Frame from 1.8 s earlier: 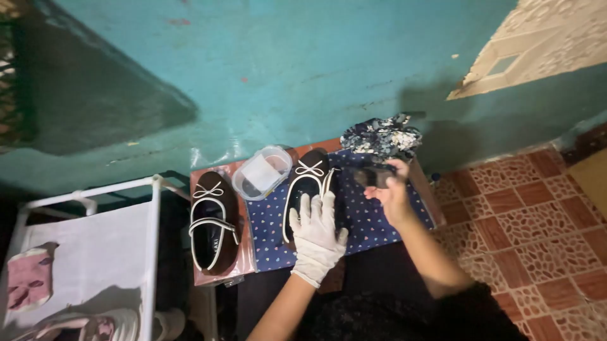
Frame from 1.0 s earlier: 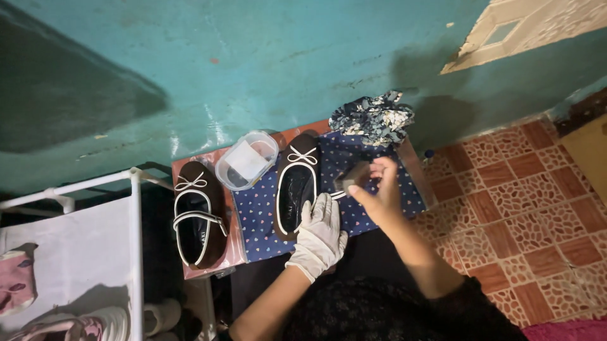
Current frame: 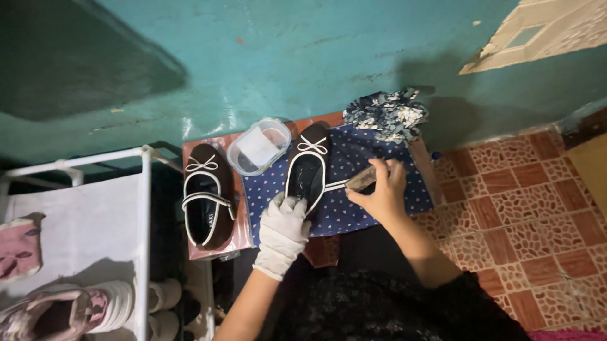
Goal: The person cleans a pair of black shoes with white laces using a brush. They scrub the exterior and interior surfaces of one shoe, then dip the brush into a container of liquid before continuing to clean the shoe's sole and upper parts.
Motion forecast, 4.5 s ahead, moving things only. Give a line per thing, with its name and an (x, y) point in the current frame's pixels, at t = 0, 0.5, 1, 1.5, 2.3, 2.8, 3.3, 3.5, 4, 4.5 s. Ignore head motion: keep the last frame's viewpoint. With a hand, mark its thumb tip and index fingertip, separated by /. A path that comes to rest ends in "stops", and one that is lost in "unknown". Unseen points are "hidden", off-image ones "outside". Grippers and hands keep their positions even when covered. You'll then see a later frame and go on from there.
dark flat shoe with white trim and bow: (307, 175) (308, 174) (310, 174) (307, 174) (316, 171) (314, 171) (322, 170) stops
small wooden shoe brush: (362, 178) (371, 173) (394, 159) (359, 158) (357, 166) (363, 158) (358, 163) (361, 160) stops
left hand: (307, 225)/(305, 203) (343, 207)/(342, 192) (366, 205)/(350, 175) (351, 214)/(338, 177) (369, 221)/(351, 187) (362, 227)/(343, 189) (360, 207)/(350, 192) (359, 210)/(348, 193) (363, 226)/(349, 194) (363, 226)/(350, 193)
right hand: (350, 191)/(373, 162) (361, 187)/(382, 155) (385, 162)/(417, 146) (345, 167)/(375, 142) (348, 182)/(365, 148) (350, 170)/(372, 137) (348, 179)/(365, 143) (349, 175)/(367, 142) (355, 171)/(374, 135) (351, 172)/(370, 136)

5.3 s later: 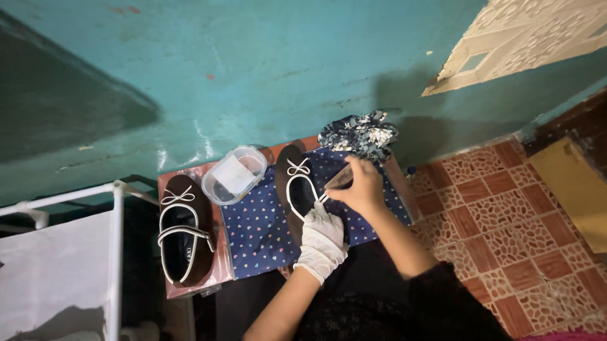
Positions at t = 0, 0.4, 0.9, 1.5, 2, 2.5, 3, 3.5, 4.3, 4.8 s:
dark flat shoe with white trim and bow: (299, 194) (297, 196) (298, 198) (287, 200) stops
small wooden shoe brush: (340, 178) (328, 193) (330, 193) (373, 164) (351, 167) (351, 170) (349, 173) (351, 174) (355, 173) (353, 169)
left hand: (344, 248)/(330, 215) (343, 245)/(330, 214) (344, 246)/(329, 216) (341, 231)/(333, 195) (340, 231)/(329, 201) (341, 231)/(329, 201) (343, 233)/(329, 201) stops
right hand: (329, 195)/(347, 160) (321, 208)/(329, 176) (324, 201)/(337, 168) (365, 164)/(389, 151) (340, 179)/(358, 147) (340, 183)/(359, 147) (338, 185)/(356, 152) (338, 185)/(358, 153) (342, 183)/(363, 151) (341, 178)/(362, 149)

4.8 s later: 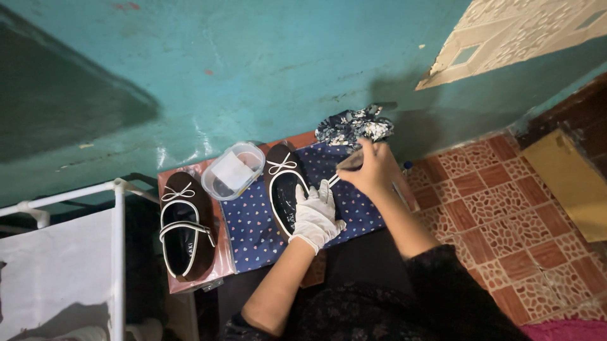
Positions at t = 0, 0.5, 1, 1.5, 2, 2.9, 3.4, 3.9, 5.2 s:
small wooden shoe brush: (351, 161) (352, 160) (347, 164) (341, 168) (343, 168) (352, 158) stops
right hand: (339, 171)/(359, 141) (339, 174)/(356, 142) (338, 176)/(354, 143) (333, 182)/(345, 146) (334, 181)/(346, 147) (341, 170)/(359, 138) (338, 173)/(357, 138) (341, 178)/(355, 144) (336, 175)/(355, 141)

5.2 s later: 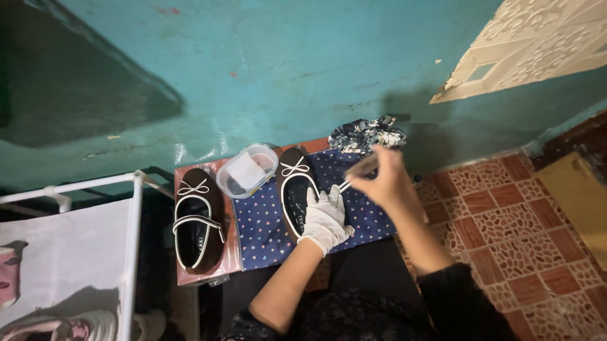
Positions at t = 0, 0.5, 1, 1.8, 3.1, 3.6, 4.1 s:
small wooden shoe brush: (362, 167) (354, 174) (346, 177) (341, 180) (335, 185) stops
left hand: (353, 231)/(339, 196) (350, 236)/(335, 201) (348, 243)/(332, 207) (346, 246)/(332, 208) (345, 243)/(333, 215) (340, 227)/(335, 224) (336, 227)/(334, 221)
right hand: (347, 180)/(368, 147) (341, 184)/(363, 154) (334, 190)/(355, 155) (329, 195)/(347, 158) (325, 201)/(338, 163) (327, 204)/(335, 164) (327, 203)/(332, 164)

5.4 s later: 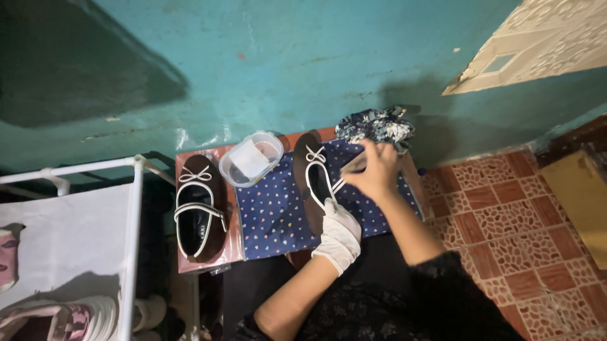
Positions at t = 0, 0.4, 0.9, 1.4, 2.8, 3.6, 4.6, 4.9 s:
small wooden shoe brush: (355, 164) (346, 178) (346, 175) (349, 169) (346, 175) (353, 170) (363, 164) (361, 167)
right hand: (345, 176)/(362, 141) (336, 196)/(344, 156) (337, 192)/(348, 152) (340, 185)/(352, 148) (338, 194)/(344, 152) (342, 187)/(355, 149) (351, 178)/(368, 145) (350, 179)/(366, 147)

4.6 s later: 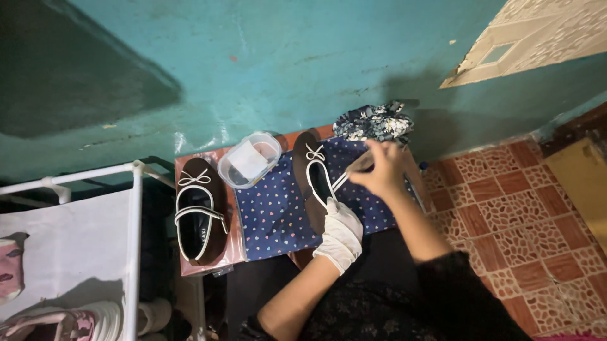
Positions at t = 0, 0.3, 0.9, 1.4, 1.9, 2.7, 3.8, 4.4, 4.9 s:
dark flat shoe with white trim and bow: (315, 183) (315, 184) (314, 183) (315, 183) (317, 185) (318, 185) (317, 184) (300, 185) (299, 185)
small wooden shoe brush: (361, 162) (359, 164) (359, 161) (352, 167) (344, 172) (348, 173) (361, 162) (398, 152) (401, 154)
left hand: (343, 223)/(343, 213) (343, 223)/(343, 212) (344, 223)/(344, 212) (343, 221)/(347, 198) (362, 229)/(352, 198) (373, 240)/(352, 198) (378, 233)/(352, 199) (335, 195)/(329, 187) (339, 175)/(334, 177)
right hand: (350, 176)/(365, 142) (349, 178)/(363, 144) (347, 176)/(364, 141) (344, 182)/(354, 146) (339, 191)/(342, 151) (343, 192)/(347, 154) (351, 175)/(367, 141) (385, 151)/(419, 137) (391, 151)/(421, 141)

